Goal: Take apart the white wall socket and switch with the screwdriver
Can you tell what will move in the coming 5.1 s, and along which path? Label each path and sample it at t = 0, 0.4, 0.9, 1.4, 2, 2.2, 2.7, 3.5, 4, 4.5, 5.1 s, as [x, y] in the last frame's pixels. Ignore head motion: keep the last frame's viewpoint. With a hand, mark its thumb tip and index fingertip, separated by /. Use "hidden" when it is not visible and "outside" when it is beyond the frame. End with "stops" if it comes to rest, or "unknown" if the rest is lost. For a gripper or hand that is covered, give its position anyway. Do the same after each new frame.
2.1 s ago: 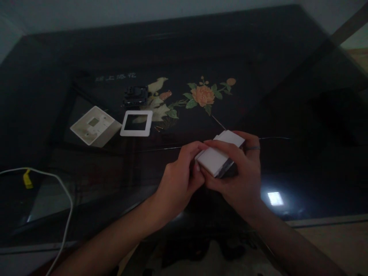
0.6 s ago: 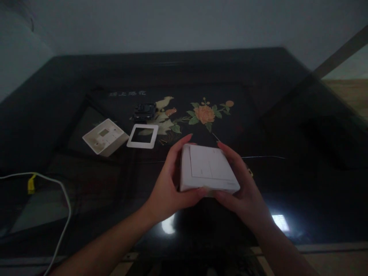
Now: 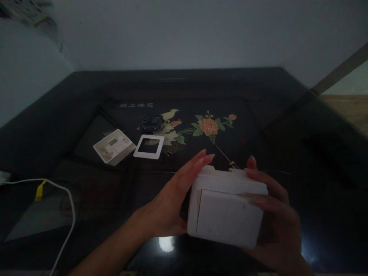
white wall switch box: [226, 206] [222, 201] [208, 184] [200, 182] [204, 185] [204, 185] [202, 185] [207, 189] [203, 184] [196, 180] [191, 172]
black and yellow screwdriver: [230, 162] [230, 162] [230, 162] [230, 162] [230, 162] [230, 162] [230, 162] [230, 162] [230, 162] [233, 160] [213, 204]
left hand: [214, 236]/[201, 161] [211, 229]/[197, 158] [217, 210]/[194, 150] [216, 198]/[190, 149] [219, 207]/[199, 156] [216, 205]/[202, 160] [216, 203]/[206, 167] [213, 210]/[210, 173] [210, 195]/[201, 162] [203, 178]/[187, 152] [205, 180]/[182, 151]
right hand: [224, 225]/[254, 198] [221, 222]/[251, 195] [212, 205]/[220, 170] [215, 204]/[220, 167] [220, 200]/[206, 172] [220, 202]/[205, 173] [219, 198]/[203, 177] [222, 205]/[212, 181] [231, 188]/[231, 161] [233, 166]/[229, 154] [211, 216]/[206, 184]

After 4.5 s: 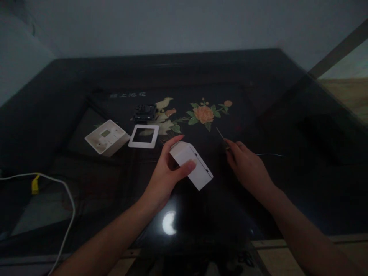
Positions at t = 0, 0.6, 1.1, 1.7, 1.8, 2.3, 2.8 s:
white wall switch box: [191, 165] [186, 157] [188, 160] [185, 169] [184, 170] [183, 172] [186, 173]
black and yellow screwdriver: [228, 146] [208, 187] [210, 195] [207, 205] [207, 206] [207, 206] [207, 198]
left hand: [198, 162]/[182, 139] [200, 164]/[177, 138] [204, 167]/[171, 137] [200, 175]/[162, 147] [200, 176]/[160, 147] [202, 176]/[165, 156] [206, 180]/[169, 156]
right hand: [228, 152]/[224, 141] [207, 197]/[201, 168] [206, 201]/[207, 171] [205, 212]/[207, 180] [205, 214]/[208, 180] [202, 212]/[204, 180] [203, 199]/[197, 213]

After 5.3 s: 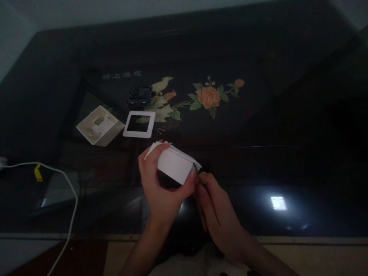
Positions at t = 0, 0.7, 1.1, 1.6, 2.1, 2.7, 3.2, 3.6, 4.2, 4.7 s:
white wall switch box: [174, 163] [176, 160] [176, 160] [172, 152] [162, 152] [173, 155] [168, 161] [193, 169] [191, 172] [193, 163]
black and yellow screwdriver: hidden [202, 185] [201, 185] [201, 202] [209, 186] [214, 152] [237, 169] stops
left hand: [191, 169]/[169, 144] [192, 168]/[170, 144] [191, 167]/[177, 143] [189, 156]/[179, 138] [175, 155]/[159, 133] [159, 136]/[168, 126] [151, 167]/[155, 125] [179, 216]/[172, 130] [182, 202]/[173, 131] [187, 180]/[178, 130]

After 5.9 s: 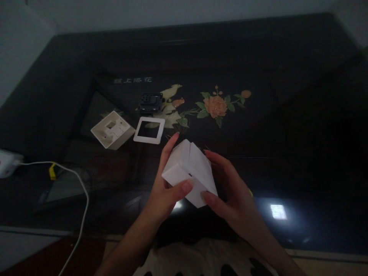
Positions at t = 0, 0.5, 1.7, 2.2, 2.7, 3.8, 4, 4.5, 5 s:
white wall switch box: [189, 172] [188, 172] [183, 174] [187, 173] [194, 175] [203, 177] [203, 180] [202, 182] [200, 182]
left hand: [193, 183]/[175, 137] [191, 174]/[176, 139] [192, 186]/[174, 139] [189, 191]/[172, 136] [209, 192]/[186, 141] [217, 201]/[201, 157] [217, 206]/[201, 156] [216, 204]/[201, 155] [218, 199]/[198, 152]
right hand: [197, 195]/[205, 156] [194, 196]/[201, 159] [189, 212]/[199, 159] [195, 203]/[203, 157] [205, 195]/[216, 151] [215, 195]/[203, 163] [206, 201]/[210, 155] [205, 207]/[205, 159] [208, 202]/[204, 159]

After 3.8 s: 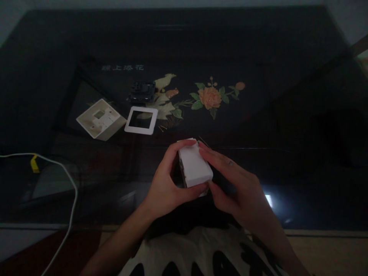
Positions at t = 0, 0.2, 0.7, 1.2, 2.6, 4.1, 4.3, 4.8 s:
white wall switch box: [195, 165] [196, 168] [195, 169] [193, 169] [184, 169] [183, 165] stops
left hand: [208, 187]/[193, 145] [209, 192]/[194, 144] [208, 191]/[193, 143] [209, 185]/[191, 141] [200, 183]/[188, 155] [201, 187]/[182, 151] [196, 186]/[178, 146] [197, 180]/[179, 141]
right hand: [207, 182]/[195, 150] [198, 188]/[202, 142] [197, 192]/[197, 147] [199, 187]/[197, 147] [198, 181]/[182, 154] [199, 181]/[191, 147] [199, 180]/[192, 145] [200, 180]/[189, 144]

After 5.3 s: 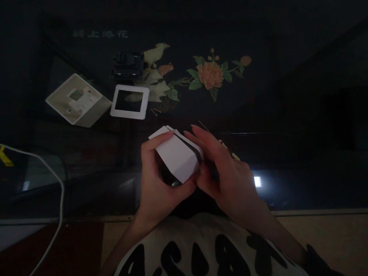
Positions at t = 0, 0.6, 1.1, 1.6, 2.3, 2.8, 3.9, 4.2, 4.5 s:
white wall switch box: [177, 153] [173, 154] [175, 150] [188, 163] [188, 158] [188, 152] [178, 141] [170, 143] [164, 142]
black and yellow screwdriver: [225, 147] [225, 147] [225, 147] [225, 147] [225, 147] [249, 151] [213, 178] [206, 181] [203, 183]
left hand: [195, 171]/[173, 137] [193, 165]/[160, 128] [189, 167]/[156, 123] [195, 184]/[173, 133] [186, 170]/[168, 124] [192, 162]/[166, 126] [177, 154]/[157, 124] [164, 152]/[160, 119] [179, 149]/[150, 118]
right hand: [202, 165]/[186, 130] [196, 173]/[199, 125] [188, 175]/[193, 130] [206, 193]/[206, 122] [222, 161]/[220, 129] [235, 160]/[236, 148] [206, 182]/[206, 146] [200, 186]/[191, 153] [199, 185]/[187, 156]

